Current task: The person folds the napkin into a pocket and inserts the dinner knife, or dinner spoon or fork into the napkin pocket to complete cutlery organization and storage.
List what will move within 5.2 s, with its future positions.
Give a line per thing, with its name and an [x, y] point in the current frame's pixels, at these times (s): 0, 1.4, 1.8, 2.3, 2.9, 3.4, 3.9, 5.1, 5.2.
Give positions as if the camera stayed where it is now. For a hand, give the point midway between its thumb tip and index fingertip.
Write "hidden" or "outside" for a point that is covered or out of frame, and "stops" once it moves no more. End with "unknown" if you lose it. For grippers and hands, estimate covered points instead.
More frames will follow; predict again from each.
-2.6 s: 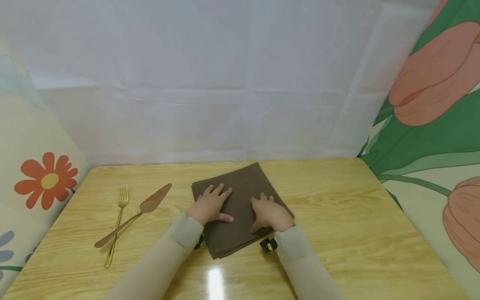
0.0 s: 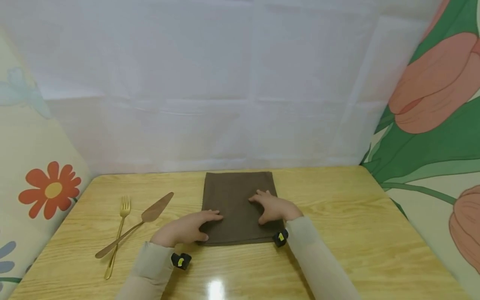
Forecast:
left hand: [202, 227] [189, 240] [193, 231] [197, 217] [197, 209] [195, 221] [190, 216] [188, 210] [187, 209]
right hand: [239, 210] [255, 232] [257, 235] [255, 234] [256, 219] [259, 215] [258, 213] [261, 208] [262, 208]

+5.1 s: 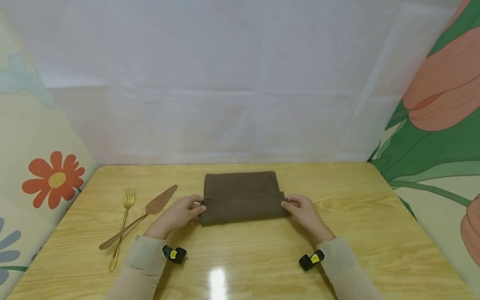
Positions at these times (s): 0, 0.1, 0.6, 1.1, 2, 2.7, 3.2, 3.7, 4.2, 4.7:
left hand: [192, 203] [191, 202] [192, 203] [192, 203] [191, 203] [191, 206] [190, 205] [212, 220] [209, 215] [199, 210]
right hand: [267, 203] [267, 203] [268, 203] [267, 203] [265, 201] [265, 202] [265, 203] [243, 218] [240, 218] [248, 214]

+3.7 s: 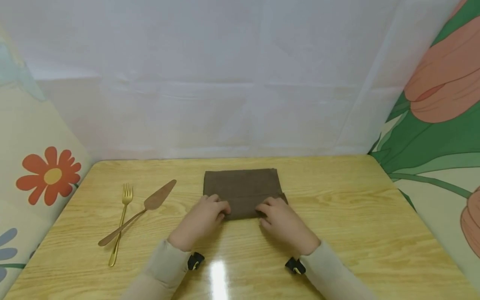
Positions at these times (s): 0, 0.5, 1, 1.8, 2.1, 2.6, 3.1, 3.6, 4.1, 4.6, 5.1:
left hand: [212, 214] [209, 210] [199, 205] [190, 188] [189, 187] [190, 189] [197, 193] [199, 195] [199, 197] [195, 193] [196, 187]
right hand: [243, 212] [240, 212] [248, 208] [260, 187] [263, 185] [261, 189] [262, 191] [265, 191] [265, 188] [266, 187] [264, 178]

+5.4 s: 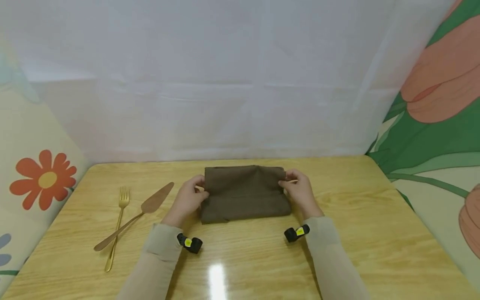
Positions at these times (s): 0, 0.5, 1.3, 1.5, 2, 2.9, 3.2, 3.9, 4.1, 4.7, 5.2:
brown cloth napkin: [245, 194] [247, 194] [248, 199] [249, 201] [248, 198] [247, 205] [246, 206] [245, 205] [244, 203] stops
left hand: [195, 189] [198, 180] [198, 184] [198, 189] [196, 189] [193, 207] [198, 210] [206, 212] [204, 216] [196, 209] [196, 192]
right hand: [265, 180] [265, 180] [271, 182] [271, 188] [271, 184] [265, 203] [256, 196] [252, 207] [249, 205] [230, 194] [210, 200]

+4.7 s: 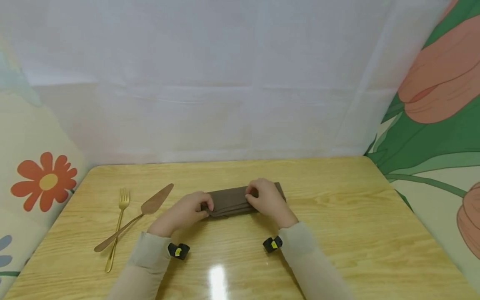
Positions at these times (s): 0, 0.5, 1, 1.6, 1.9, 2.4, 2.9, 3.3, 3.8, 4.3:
left hand: [196, 210] [196, 193] [195, 202] [195, 208] [194, 208] [192, 207] [193, 206] [195, 205] [193, 206] [195, 212]
right hand: [230, 195] [209, 201] [210, 196] [207, 199] [206, 201] [207, 203] [205, 209] [206, 208] [205, 209] [206, 212]

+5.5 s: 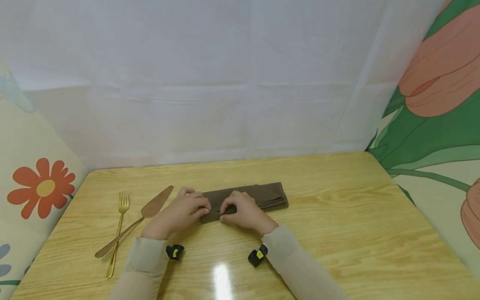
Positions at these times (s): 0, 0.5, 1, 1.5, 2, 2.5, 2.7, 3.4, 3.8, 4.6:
left hand: [196, 212] [197, 213] [196, 213] [193, 209] [190, 207] [191, 208] [194, 210] [196, 218] [194, 214] [195, 200]
right hand: [206, 216] [206, 216] [207, 215] [205, 214] [204, 214] [204, 214] [206, 213] [258, 203] stops

